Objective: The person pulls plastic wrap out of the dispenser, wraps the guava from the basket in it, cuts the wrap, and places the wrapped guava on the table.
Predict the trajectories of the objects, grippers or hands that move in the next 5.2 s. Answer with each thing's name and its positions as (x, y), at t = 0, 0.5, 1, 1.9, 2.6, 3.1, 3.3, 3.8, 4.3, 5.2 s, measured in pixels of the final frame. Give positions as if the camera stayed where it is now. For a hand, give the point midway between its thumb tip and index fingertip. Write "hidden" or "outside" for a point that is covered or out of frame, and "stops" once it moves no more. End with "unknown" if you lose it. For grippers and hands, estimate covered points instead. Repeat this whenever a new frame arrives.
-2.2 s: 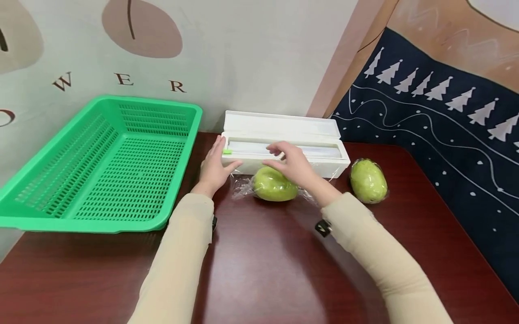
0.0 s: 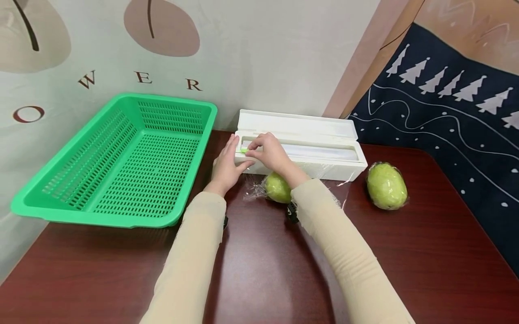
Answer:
small lime-green cutter slider: (244, 150) (251, 151) (262, 152) (279, 153) (295, 154) (300, 155) (302, 155) (309, 156) (323, 157) (335, 158)
right hand: (239, 152) (245, 153) (257, 153) (273, 155) (290, 156) (296, 157) (298, 157) (306, 157) (321, 159) (333, 160)

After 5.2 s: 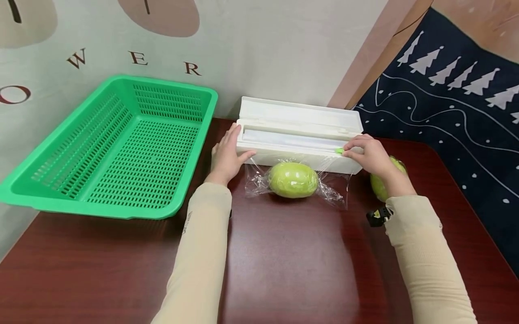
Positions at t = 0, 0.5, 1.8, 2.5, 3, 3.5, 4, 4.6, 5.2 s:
small lime-green cutter slider: (341, 151) (344, 152) (369, 154) stops
right hand: (338, 153) (340, 153) (349, 155) (349, 157) (353, 168) (357, 170) (340, 165) (295, 175) (295, 179)

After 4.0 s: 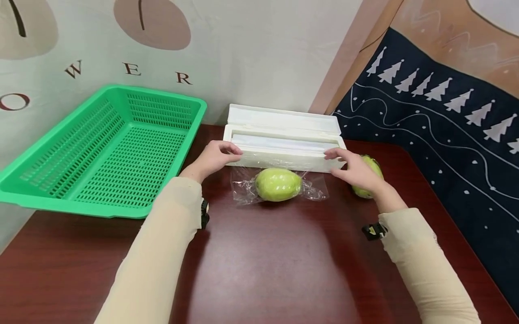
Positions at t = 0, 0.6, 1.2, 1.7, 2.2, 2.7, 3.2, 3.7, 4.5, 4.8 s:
left hand: (233, 156) (235, 156) (241, 180) (234, 178) (273, 177) (271, 176) stops
right hand: (320, 163) (280, 174) (279, 177) (280, 180) (277, 177) (313, 184) (303, 176) (297, 160) (279, 177) (277, 180)

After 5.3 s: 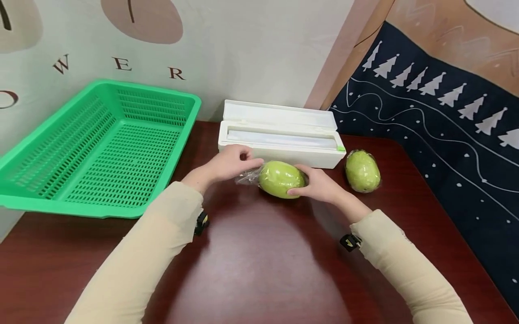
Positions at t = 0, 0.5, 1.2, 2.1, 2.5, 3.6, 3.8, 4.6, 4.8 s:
green guava in clear plastic wrap: (281, 179) (281, 181) (284, 182) (279, 182) (279, 185) (277, 189) (277, 186) (281, 190) (295, 188)
left hand: (249, 167) (262, 186) (274, 178) (268, 176) (269, 177) (267, 181) (265, 178) (269, 180) (283, 181)
right hand: (280, 180) (281, 184) (280, 182) (286, 173) (287, 179) (289, 188) (291, 185) (281, 184) (291, 181)

